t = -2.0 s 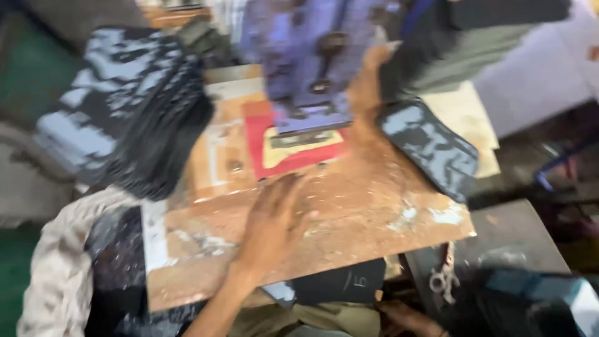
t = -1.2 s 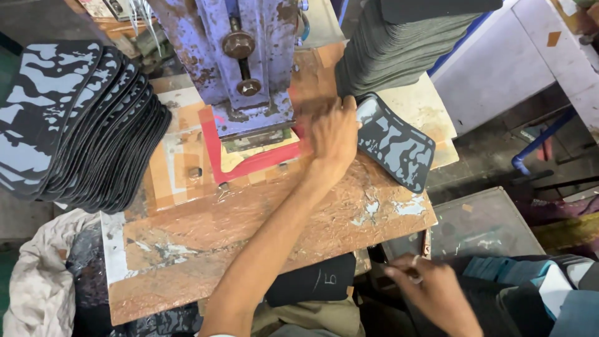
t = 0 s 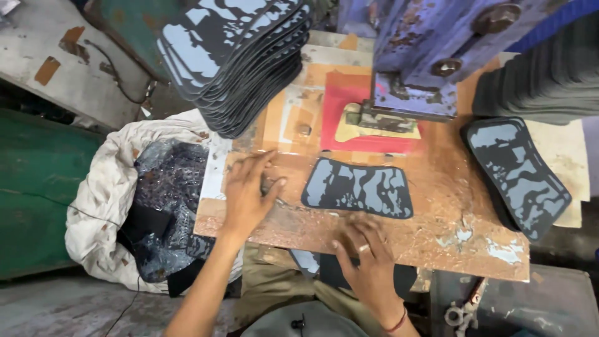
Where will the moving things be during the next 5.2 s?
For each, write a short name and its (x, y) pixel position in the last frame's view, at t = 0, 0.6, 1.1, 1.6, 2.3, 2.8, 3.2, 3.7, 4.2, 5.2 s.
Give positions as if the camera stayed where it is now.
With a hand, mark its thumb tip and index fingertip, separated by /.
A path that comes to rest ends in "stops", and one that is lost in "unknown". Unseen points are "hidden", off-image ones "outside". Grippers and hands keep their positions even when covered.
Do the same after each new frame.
black and blue camouflage panel: (358, 189) (368, 129) (369, 133) (369, 133) (369, 133) (373, 138) (273, 200) (283, 202) (247, 98) (233, 27)
black and blue camouflage panel: (518, 174) (518, 174) (518, 174) (518, 174) (518, 174) (384, 194) (371, 136) (368, 131) (368, 131) (373, 130)
black and blue camouflage panel: hidden hidden hidden hidden hidden (524, 171) (524, 171) (524, 171) (524, 171) (453, 197)
left hand: (284, 181)/(273, 149) (309, 145)/(320, 125) (299, 152)/(301, 131) (284, 179)/(281, 163) (291, 172)/(283, 151) (330, 135)/(322, 133) (246, 200)/(244, 195) (258, 200)/(251, 202) (213, 119)/(210, 120) (338, 121)/(326, 123)
right hand: (337, 243)/(346, 222) (330, 180)/(340, 143) (350, 217)/(359, 182) (405, 231)/(414, 207) (386, 230)/(395, 209) (347, 228)/(362, 201) (329, 181)/(345, 143) (333, 219)/(347, 181) (441, 205)/(468, 186) (424, 213)/(432, 194)

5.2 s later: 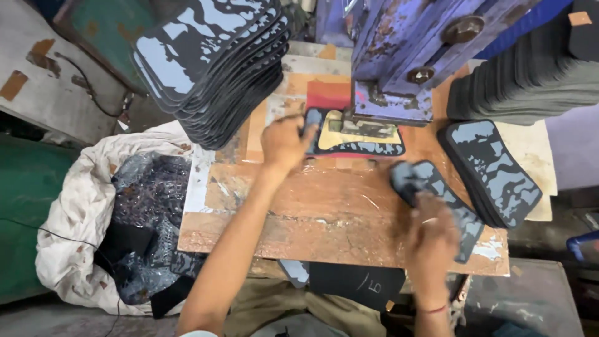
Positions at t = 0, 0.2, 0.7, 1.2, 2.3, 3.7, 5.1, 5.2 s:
black and blue camouflage panel: (352, 138) (302, 165) (258, 204) (254, 205) (205, 44) (205, 44) hidden hidden
black and blue camouflage panel: (431, 201) (346, 213) (346, 137) (345, 141) (345, 141) (253, 215) (197, 46) (197, 46)
black and blue camouflage panel: (449, 217) (437, 207) (437, 207) (437, 207) (359, 211) (348, 144) (352, 140) (347, 148)
black and blue camouflage panel: (493, 170) (493, 170) (493, 170) (493, 170) (493, 170) (493, 170) (493, 170) (354, 211)
left hand: (317, 130)/(305, 133) (270, 164)/(264, 157) (232, 201)/(230, 202) (230, 204)/(227, 196) (283, 163)/(268, 131) (227, 206)/(220, 210) (315, 130)/(301, 135) (306, 142)/(297, 141)
right hand: (405, 217)/(411, 198) (327, 250)/(331, 222) (313, 184)/(326, 147) (318, 229)/(328, 191) (334, 224)/(343, 212) (329, 238)/(339, 203) (331, 277)/(330, 257) (328, 262)/(335, 235)

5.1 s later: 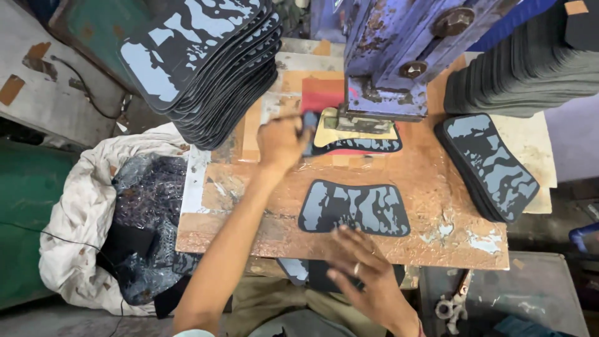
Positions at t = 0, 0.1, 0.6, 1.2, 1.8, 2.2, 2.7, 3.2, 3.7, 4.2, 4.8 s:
black and blue camouflage panel: (350, 138) (345, 146) (238, 205) (239, 207) (187, 77) (187, 38) (187, 38) (187, 38) (187, 38) hidden hidden
black and blue camouflage panel: (354, 209) (352, 208) (341, 133) (341, 140) (341, 140) (341, 140) (348, 135) (244, 206) (247, 213) (193, 83) (195, 37)
black and blue camouflage panel: (490, 165) (490, 165) (490, 165) (490, 165) (486, 168) (435, 186) (351, 198) (337, 135) (345, 141) stops
black and blue camouflage panel: hidden hidden hidden hidden hidden (485, 177) (485, 177) (485, 177) (485, 177) (499, 171) (359, 204)
left hand: (314, 128)/(300, 133) (304, 140)/(296, 139) (213, 207)/(213, 201) (212, 205)/(214, 204) (148, 88)/(130, 71) (194, 122)/(171, 99) (311, 133)/(298, 135) (221, 209)/(218, 206) (220, 210)/(218, 209) (160, 96)/(149, 74) (287, 153)/(273, 126)
right hand: (331, 275)/(329, 255) (328, 259)/(334, 233) (303, 181)/(316, 144) (328, 261)/(326, 252) (484, 189)/(508, 179) (427, 214)/(434, 197) (311, 244)/(325, 210) (295, 181)/(309, 144) (318, 233)/(328, 197) (456, 192)/(501, 166) (339, 216)/(349, 194)

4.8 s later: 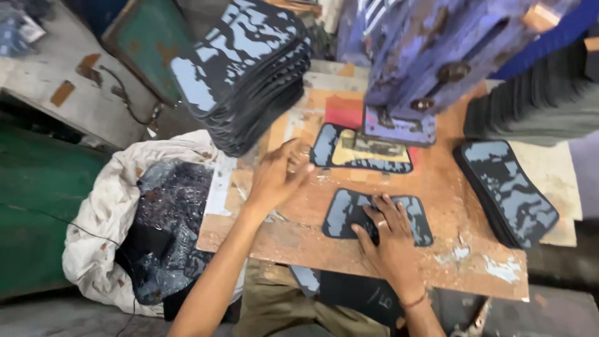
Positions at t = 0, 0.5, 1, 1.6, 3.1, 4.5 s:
black and blue camouflage panel: (360, 154) (283, 190) (274, 217) (273, 225) (236, 65) hidden
black and blue camouflage panel: (377, 217) (377, 218) (362, 153) (365, 159) (251, 213) (202, 53)
black and blue camouflage panel: (508, 191) (508, 191) (508, 191) (508, 191) (370, 183) (353, 156)
black and blue camouflage panel: hidden hidden hidden hidden (504, 193) (491, 181)
left hand: (310, 165)/(298, 139) (255, 196)/(252, 189) (251, 210)/(249, 209) (250, 220)/(247, 214) (228, 209)/(229, 203) (175, 62)/(159, 40)
right hand: (356, 229)/(367, 208) (329, 270)/(345, 229) (312, 195)/(327, 161) (347, 248)/(356, 216) (326, 234)/(340, 195) (459, 194)/(478, 174)

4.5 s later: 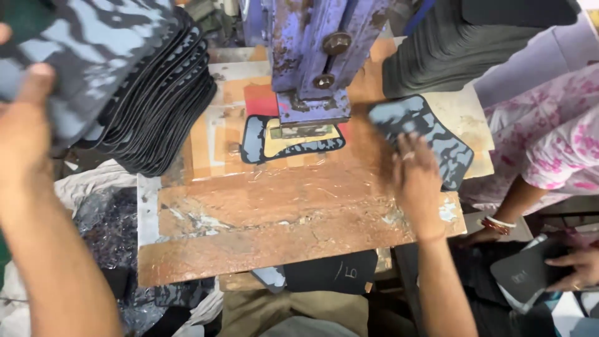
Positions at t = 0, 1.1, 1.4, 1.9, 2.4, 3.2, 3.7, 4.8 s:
black and blue camouflage panel: (80, 61) (130, 77) (130, 77) (130, 77) hidden hidden hidden hidden
black and blue camouflage panel: (292, 142) (206, 223) (220, 218) (227, 220) (122, 53) (129, 62) (129, 62) hidden
black and blue camouflage panel: (421, 140) (305, 157) (294, 143) (298, 146) (298, 146) (303, 156) (218, 217) (95, 70)
black and blue camouflage panel: hidden (421, 155) (421, 155) (421, 155) (427, 150) (314, 199) (296, 144) (295, 158)
left hand: (44, 77)/(16, 52) (177, 234)/(180, 226) (191, 228)/(193, 227) (195, 227)/(194, 225) (71, 71)/(31, 40) (261, 164)/(254, 167) (196, 219)/(193, 218) (59, 89)/(25, 54)
right hand: (396, 159)/(409, 137) (272, 220)/(277, 176) (255, 196)/(263, 157) (298, 237)/(300, 205) (412, 158)/(427, 141) (284, 255)/(293, 215) (262, 189)/(269, 149) (299, 276)/(303, 244)

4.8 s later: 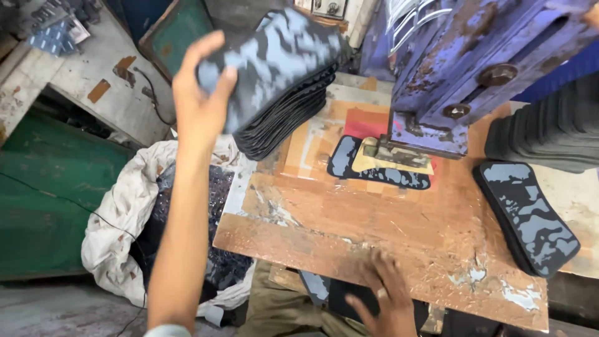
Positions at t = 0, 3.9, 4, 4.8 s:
left hand: (233, 75)/(224, 46) (240, 198)/(245, 188) (251, 203)/(255, 192) (299, 200)/(294, 189)
right hand: (350, 296)/(363, 266) outside (559, 312)/outside (504, 235)/(572, 214)

